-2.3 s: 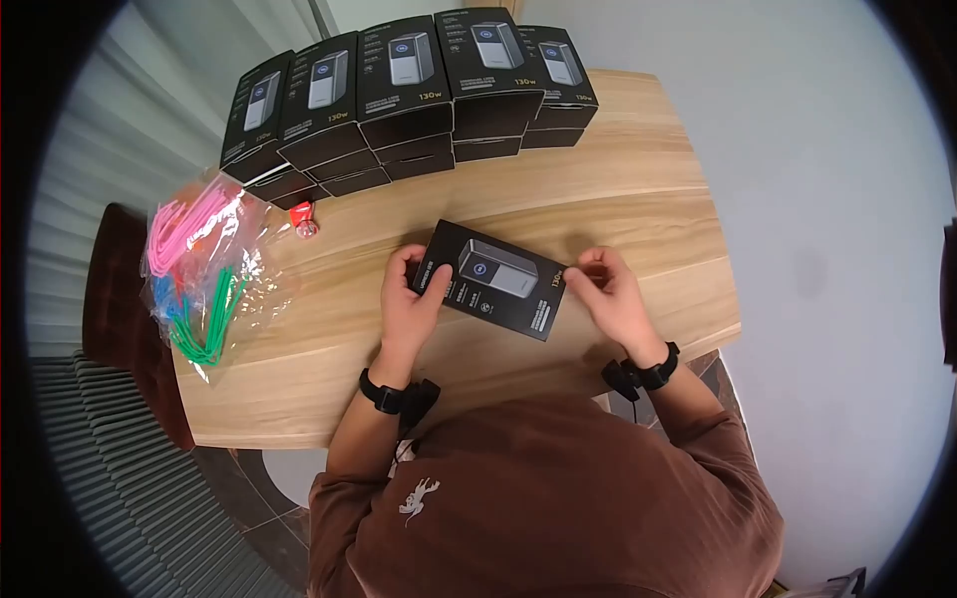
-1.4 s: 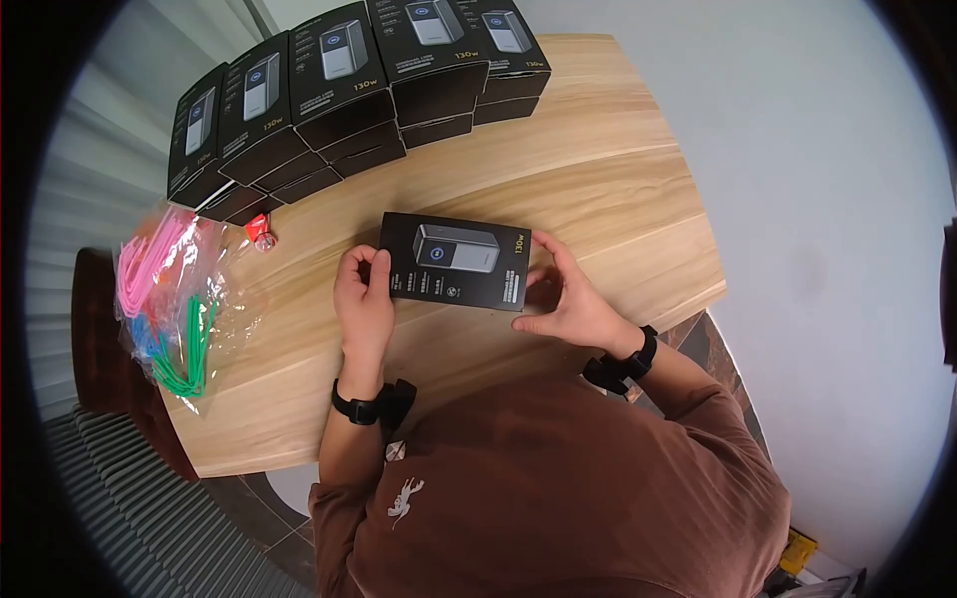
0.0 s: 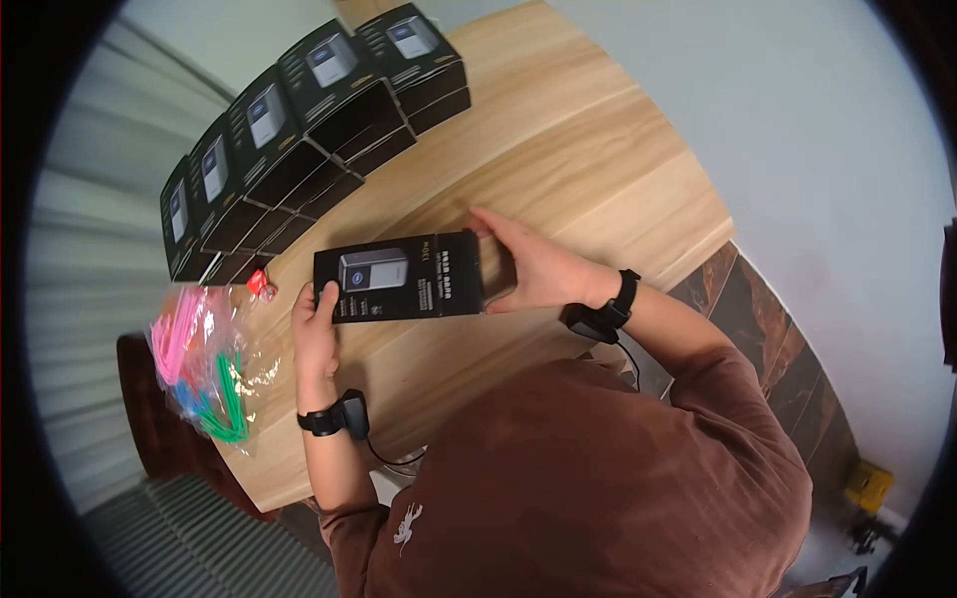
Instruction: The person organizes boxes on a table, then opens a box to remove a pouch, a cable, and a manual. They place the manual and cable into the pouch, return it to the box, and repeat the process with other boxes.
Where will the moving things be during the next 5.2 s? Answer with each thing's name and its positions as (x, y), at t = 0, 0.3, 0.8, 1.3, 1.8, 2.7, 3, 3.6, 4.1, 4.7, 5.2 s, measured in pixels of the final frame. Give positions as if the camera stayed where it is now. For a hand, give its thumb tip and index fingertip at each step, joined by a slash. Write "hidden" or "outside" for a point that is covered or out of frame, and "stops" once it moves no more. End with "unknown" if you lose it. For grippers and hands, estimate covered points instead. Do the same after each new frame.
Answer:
black printed box sleeve: (398, 277) (397, 276) (411, 263) (428, 259) (440, 253) (456, 208) (459, 197) stops
black flip-lid inner box: hidden hidden hidden (359, 292) (377, 297) (349, 332) (362, 345) (356, 355) (354, 382) (359, 355) (358, 358)
left hand: (332, 282)/(339, 280) (330, 280)/(334, 276) (366, 288)/(354, 267) (373, 305)/(337, 265) (363, 295)/(350, 266) (318, 376)/(312, 366) (362, 403)/(341, 387) (387, 418)/(330, 381) (324, 397)/(292, 377) (332, 370)/(303, 344) (329, 380)/(309, 355)
right hand: (492, 313)/(474, 207) (494, 306)/(480, 217) (482, 283)/(469, 226) (486, 273)/(471, 226) (488, 243)/(475, 221) (488, 152)/(489, 118) (422, 312)/(398, 306) (421, 386)/(382, 351) (344, 362)/(309, 332) (323, 310)/(313, 292) (378, 392)/(380, 382)

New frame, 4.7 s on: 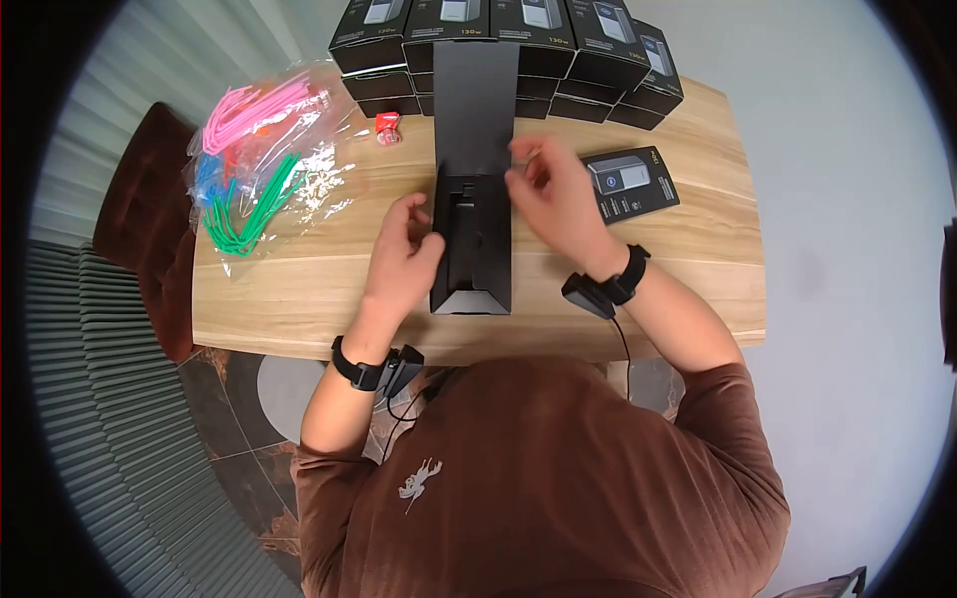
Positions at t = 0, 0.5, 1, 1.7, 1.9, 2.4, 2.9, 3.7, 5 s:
dark gray fabric pouch: (473, 248) (473, 248) (473, 248) (462, 255) (459, 249) (485, 252) (532, 254) (572, 252) (616, 352)
translucent plastic bag: hidden hidden hidden hidden hidden (472, 265) (500, 260) (554, 252) (640, 288)
left hand: (435, 239)/(421, 197) (410, 248)/(409, 213) (459, 311)/(463, 289) (465, 321)/(467, 303) (463, 322)/(465, 297) (478, 292)/(461, 226) (534, 295)/(538, 261) (545, 256)/(552, 263) (616, 287)/(635, 275)
right hand: (509, 176)/(509, 156) (506, 278)/(516, 271) (533, 283)/(529, 275) (474, 251)/(465, 212) (469, 249)/(462, 206) (507, 261)/(482, 240) (556, 266)/(538, 219) (592, 246)/(601, 197) (672, 274)/(674, 242)

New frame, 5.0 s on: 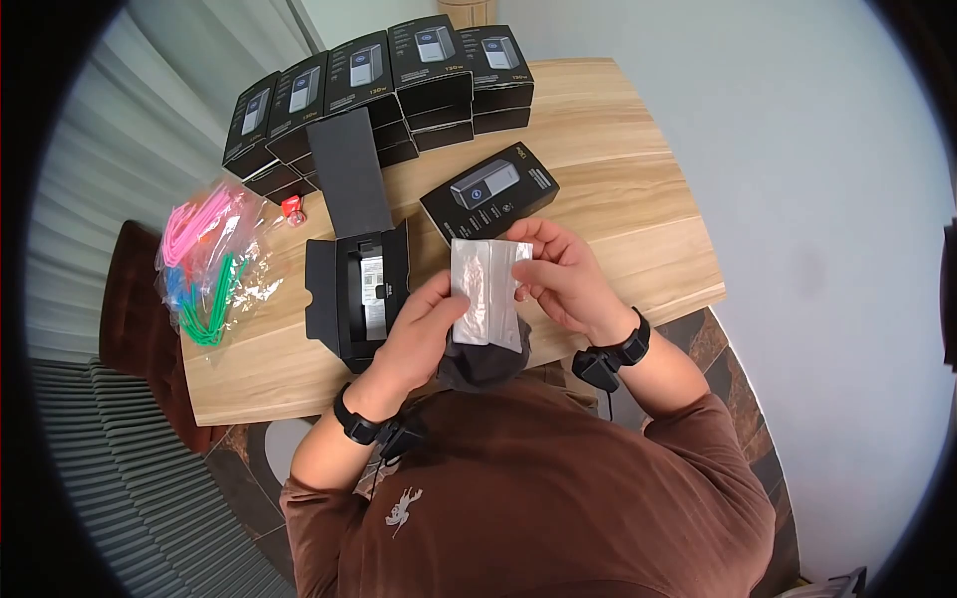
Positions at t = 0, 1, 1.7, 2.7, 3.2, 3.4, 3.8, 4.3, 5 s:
dark gray fabric pouch: (486, 359) (490, 354) (469, 343) (455, 339) (458, 321) (466, 279) (481, 386) (473, 391) (471, 390)
translucent plastic bag: (489, 292) (505, 288) (498, 260) (493, 259) (553, 270) (567, 280) (499, 299) (498, 318) (502, 317)
coiled black cable: hidden hidden (434, 279) (431, 273) (508, 292) (494, 288) (469, 281) (472, 297) (483, 292)
left hand: (465, 298)/(489, 280) (503, 301)/(500, 268) (459, 270)/(461, 259) (455, 260)/(456, 261) (452, 273)/(426, 239) (486, 311)/(479, 297) (517, 327)/(505, 325) (495, 324)/(506, 337) (500, 331)/(506, 341)
right hand: (516, 267)/(509, 235) (525, 291)/(504, 269) (545, 244)/(556, 236) (557, 257)/(561, 255) (598, 268)/(598, 258) (571, 276)/(565, 272) (513, 302)/(504, 306) (507, 324)/(504, 315) (503, 326)/(500, 294)

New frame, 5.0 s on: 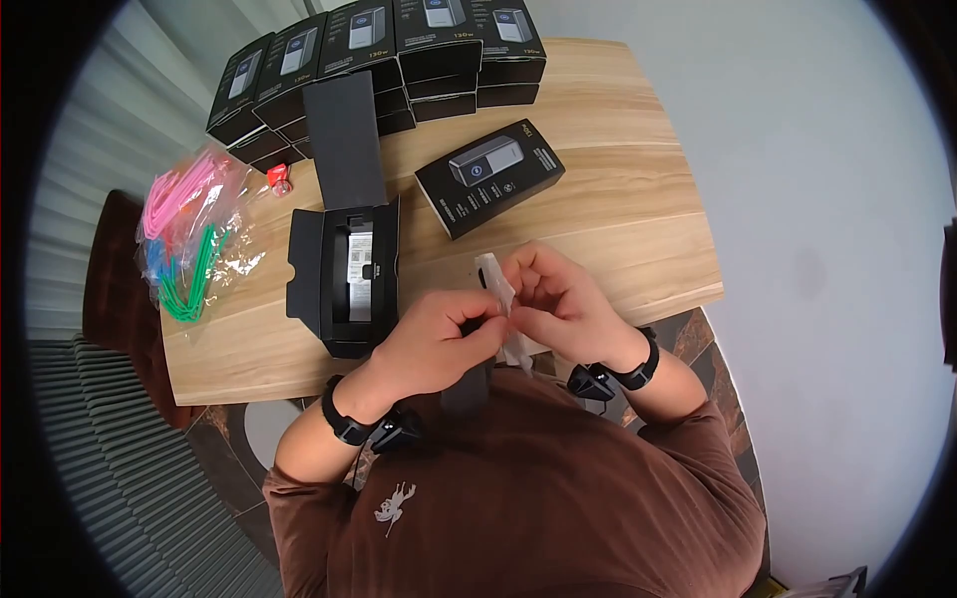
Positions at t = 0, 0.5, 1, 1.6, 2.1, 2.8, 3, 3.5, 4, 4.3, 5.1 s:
dark gray fabric pouch: (465, 386) (462, 389) (465, 386) (483, 391) (484, 399) (483, 378) (482, 372) (482, 357) (453, 364) (474, 362) (459, 354)
translucent plastic bag: (502, 308) (503, 310) (506, 294) (506, 322) (512, 328) (505, 262) (518, 267) (555, 270) (556, 273) (539, 265) (509, 268)
coiled black cable: (483, 280) (478, 283) (485, 268) (491, 287) (485, 265) (478, 234) (485, 253) (507, 263) (506, 272) (496, 258) (454, 261)
left hand: (499, 323)/(504, 334) (501, 321)/(505, 337) (506, 316)/(501, 330) (507, 326)/(512, 343) (513, 333)/(518, 346) (492, 301)/(478, 304) (510, 314)/(497, 317) (486, 268)/(471, 240) (480, 267)/(480, 272) (480, 248)/(478, 255) (446, 224)/(460, 240)
right hand: (503, 319)/(503, 284) (504, 342)/(490, 281) (520, 313)/(529, 309) (527, 320)/(519, 285) (510, 321)/(527, 296) (522, 293)/(526, 253) (519, 288)/(514, 244) (572, 270)/(557, 215) (586, 274)/(560, 225) (550, 271)/(528, 240) (547, 257)/(547, 239)

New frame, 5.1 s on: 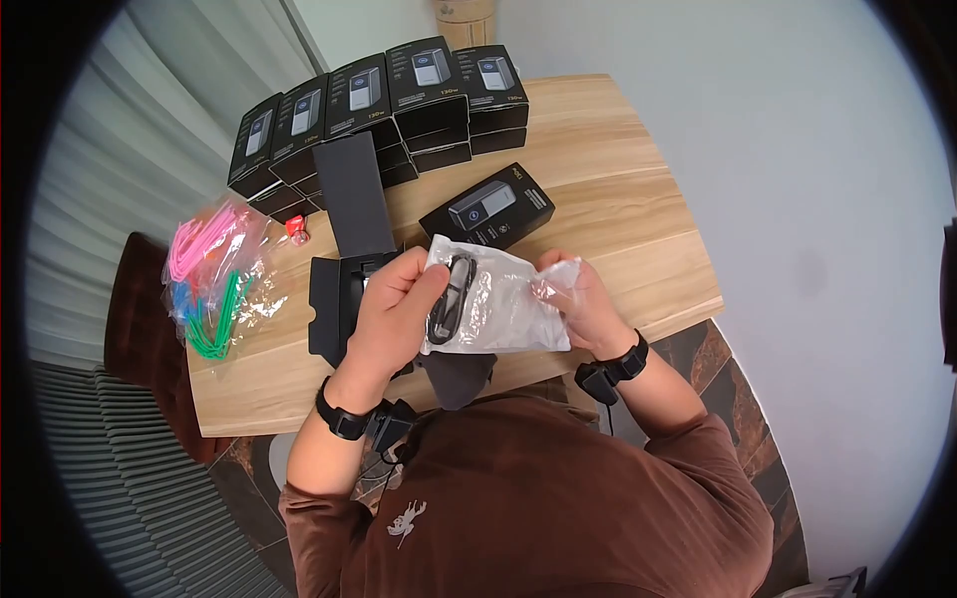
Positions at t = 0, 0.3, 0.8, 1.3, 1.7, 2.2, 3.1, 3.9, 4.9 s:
dark gray fabric pouch: (458, 377) (459, 367) (469, 372) (461, 382) (455, 384) (451, 380) hidden (453, 380) (550, 310)
translucent plastic bag: (499, 300) (501, 284) (498, 296) (492, 307) (492, 315) (509, 321) (525, 328) (494, 314) (519, 224)
coiled black cable: (452, 298) (456, 285) (462, 298) (459, 311) (470, 321) (485, 330) (504, 331) (520, 309) hidden
left hand: (441, 266)/(454, 279) (435, 259)/(455, 259) (448, 267)/(466, 266) (448, 269)/(469, 270) (470, 289)/(481, 293) (477, 298)/(449, 321) (503, 322)/(460, 333) (450, 293)/(427, 325) (461, 235)/(487, 223)
right hand: (535, 288)/(535, 272) (556, 298)/(551, 271) (550, 329)/(508, 285) (528, 331)/(500, 292) (518, 330)/(498, 296) (517, 329)/(506, 322) (528, 337)/(529, 336) (551, 311)/(543, 300) (568, 290)/(559, 281)

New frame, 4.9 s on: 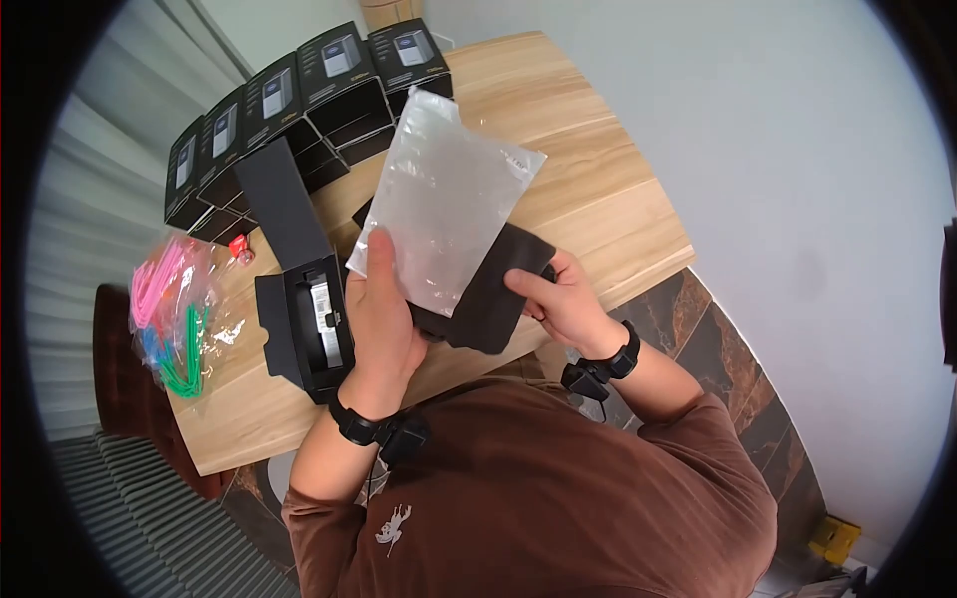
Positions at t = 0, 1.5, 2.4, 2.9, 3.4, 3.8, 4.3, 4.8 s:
dark gray fabric pouch: (495, 292) (550, 196) stops
translucent plastic bag: (441, 205) (562, 188) (560, 173) stops
folded white paper manual: (325, 321) (325, 321) (319, 299) (318, 297) (297, 319) (309, 370) (404, 330) (470, 310)
left hand: (377, 230)/(409, 210) (395, 357)/(396, 348) (325, 332)/(328, 319) (321, 333)/(327, 313) (299, 330)/(279, 305) (310, 381)/(287, 321) (398, 334)/(394, 279) (471, 305)/(470, 289)
right hand: (510, 267)/(500, 259) (597, 169)/(616, 157) (531, 177)/(536, 162) (536, 172)/(535, 168) (507, 200)/(506, 198) (382, 345)/(332, 298) (431, 296)/(424, 281) (534, 227)/(535, 221)

